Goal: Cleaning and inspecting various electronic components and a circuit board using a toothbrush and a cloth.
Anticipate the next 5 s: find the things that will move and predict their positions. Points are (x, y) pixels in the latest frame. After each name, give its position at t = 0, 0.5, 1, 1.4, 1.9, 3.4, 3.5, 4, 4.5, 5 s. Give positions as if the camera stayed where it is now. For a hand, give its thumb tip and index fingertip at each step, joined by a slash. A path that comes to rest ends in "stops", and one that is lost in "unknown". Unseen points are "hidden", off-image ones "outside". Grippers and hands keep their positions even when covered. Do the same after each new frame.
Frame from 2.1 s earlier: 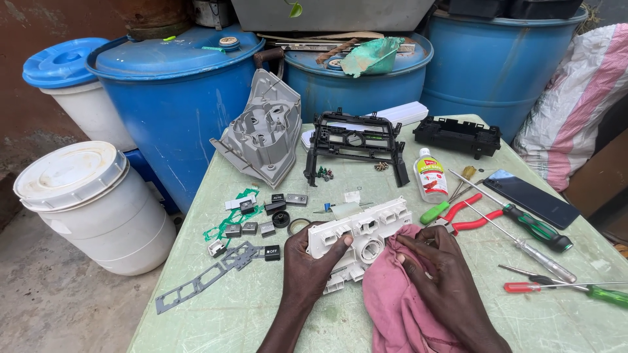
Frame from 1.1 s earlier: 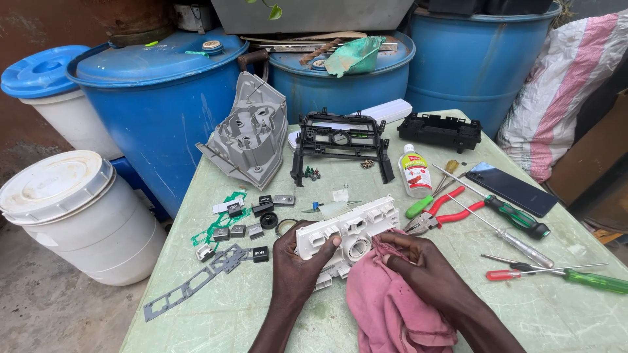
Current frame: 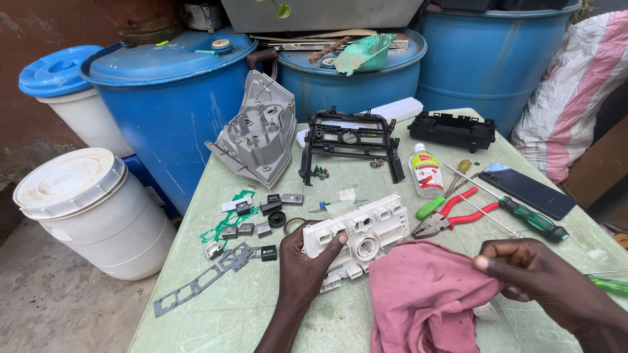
pink cloth: (427, 296) (421, 295) (435, 304) (416, 305) (560, 316) (457, 292) (465, 292) (410, 288) (421, 288) (402, 297)
right hand: (482, 256)/(498, 279) (433, 251)/(447, 255) (463, 291)/(449, 300) (442, 305)/(461, 325) (613, 261)/(601, 239) (426, 257)/(413, 238) (437, 255)/(423, 240) (401, 244)/(392, 241) (417, 243)/(392, 242) (389, 268)/(389, 232)

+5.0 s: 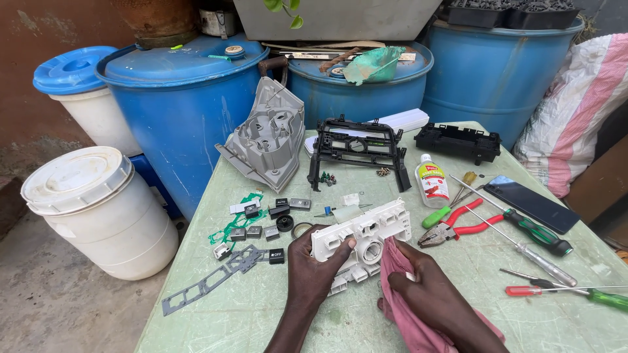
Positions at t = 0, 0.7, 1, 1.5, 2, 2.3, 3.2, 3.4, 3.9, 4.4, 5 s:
pink cloth: (407, 304) (426, 301) (418, 317) (432, 295) (404, 299) (418, 296) (418, 303) (424, 308) (438, 307) (452, 296) (436, 296)
right hand: (395, 274)/(395, 239) (408, 271)/(389, 250) (397, 275)/(391, 238) (419, 263)/(401, 245) (396, 263)/(384, 253) (411, 258)/(403, 224) (402, 269)/(383, 231) (407, 270)/(381, 228) (421, 257)/(403, 222) (433, 245)/(418, 226) (408, 236)/(401, 229)

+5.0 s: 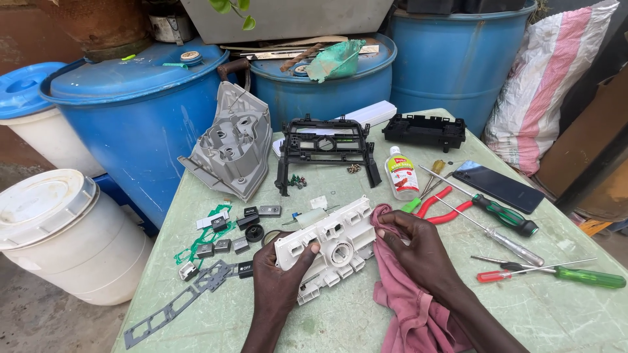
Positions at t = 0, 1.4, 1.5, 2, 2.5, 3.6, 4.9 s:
pink cloth: (410, 292) (392, 313) (401, 310) (395, 309) (396, 316) (404, 318) (394, 327)
right hand: (378, 234)/(371, 227) (375, 269)/(368, 260) (387, 265)/(378, 253) (376, 266)/(372, 264) (372, 263)/(366, 250) (373, 267)/(362, 249) (370, 274)/(346, 264)

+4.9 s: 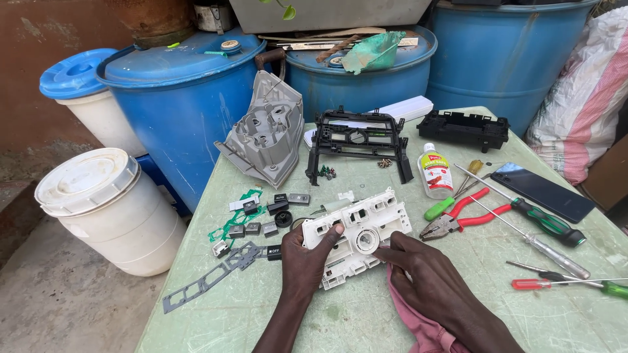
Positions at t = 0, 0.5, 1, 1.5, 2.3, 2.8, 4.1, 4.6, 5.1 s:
white plastic control panel with green circuit board: (357, 238) (353, 238) (353, 238) (354, 240) (355, 240) (354, 240) (358, 236) (372, 242) (384, 246)
pink cloth: (420, 324) (391, 301) (436, 311) (443, 316) (439, 317) (440, 316) (619, 309) (552, 304) (552, 304)
left hand: (341, 226)/(338, 222) (337, 224)/(333, 224) (337, 225)/(335, 222) (337, 225)/(336, 223) (339, 226)/(335, 223) (337, 226)/(336, 222) (336, 222)/(337, 217) (358, 250)/(352, 228) (374, 268)/(370, 235)
right hand: (398, 268)/(374, 256) (378, 263)/(361, 240) (363, 294)/(347, 262) (365, 301)/(353, 271) (357, 307)/(339, 276) (361, 311)/(337, 272) (617, 258)/(607, 237) (496, 254)/(475, 239) (569, 273)/(577, 253)

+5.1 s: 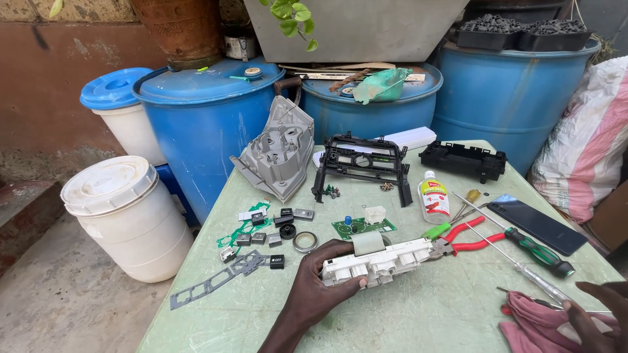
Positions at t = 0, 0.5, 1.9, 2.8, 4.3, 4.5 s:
white plastic control panel with green circuit board: (377, 261) (379, 260) (350, 273) (367, 266) (383, 285) (384, 300)
pink cloth: (540, 326) (556, 311) (385, 293) (422, 279) (563, 309) (563, 309)
left hand: (366, 280)/(365, 249) (369, 280)/(364, 254) (364, 283)/(365, 269) (363, 284)/(367, 254) (365, 310)/(368, 274) (366, 332)/(374, 291)
right hand: (559, 305)/(567, 286) (562, 309)/(546, 289) (366, 242)/(365, 234) (435, 224)/(437, 225) (437, 295)/(426, 284) (432, 311)/(425, 296)

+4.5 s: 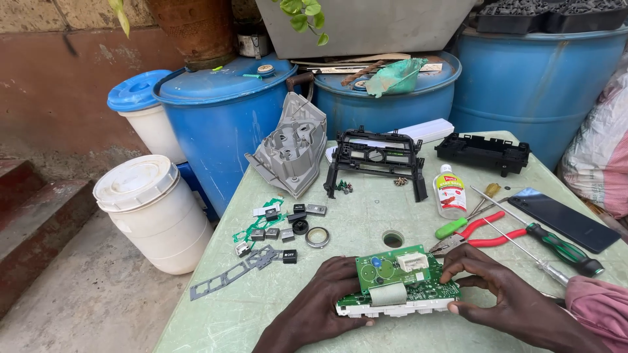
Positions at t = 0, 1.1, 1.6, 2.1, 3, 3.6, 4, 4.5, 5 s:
white plastic control panel with green circuit board: (397, 292) (389, 262) (379, 261) (375, 264) (281, 231) stops
bunch of small green and black bulbs: (344, 186) (344, 186) (344, 186) (344, 186) (338, 188) (345, 185) (340, 187) (348, 180) (275, 259)
left hand: (377, 323)/(385, 283) (364, 305)/(377, 259) (367, 307)/(373, 261) (363, 310)/(373, 261) (316, 237)/(331, 239) (321, 240)/(333, 241) (322, 241)/(333, 249) (311, 233)/(330, 243) (258, 238)/(285, 214)
right hand: (446, 304)/(439, 289) (458, 338)/(405, 296) (410, 352)/(383, 347) (423, 335)/(399, 316) (340, 195)/(330, 193) (340, 194)/(339, 177) (340, 190)/(335, 186) (344, 183)/(342, 178) (280, 261)/(262, 258)

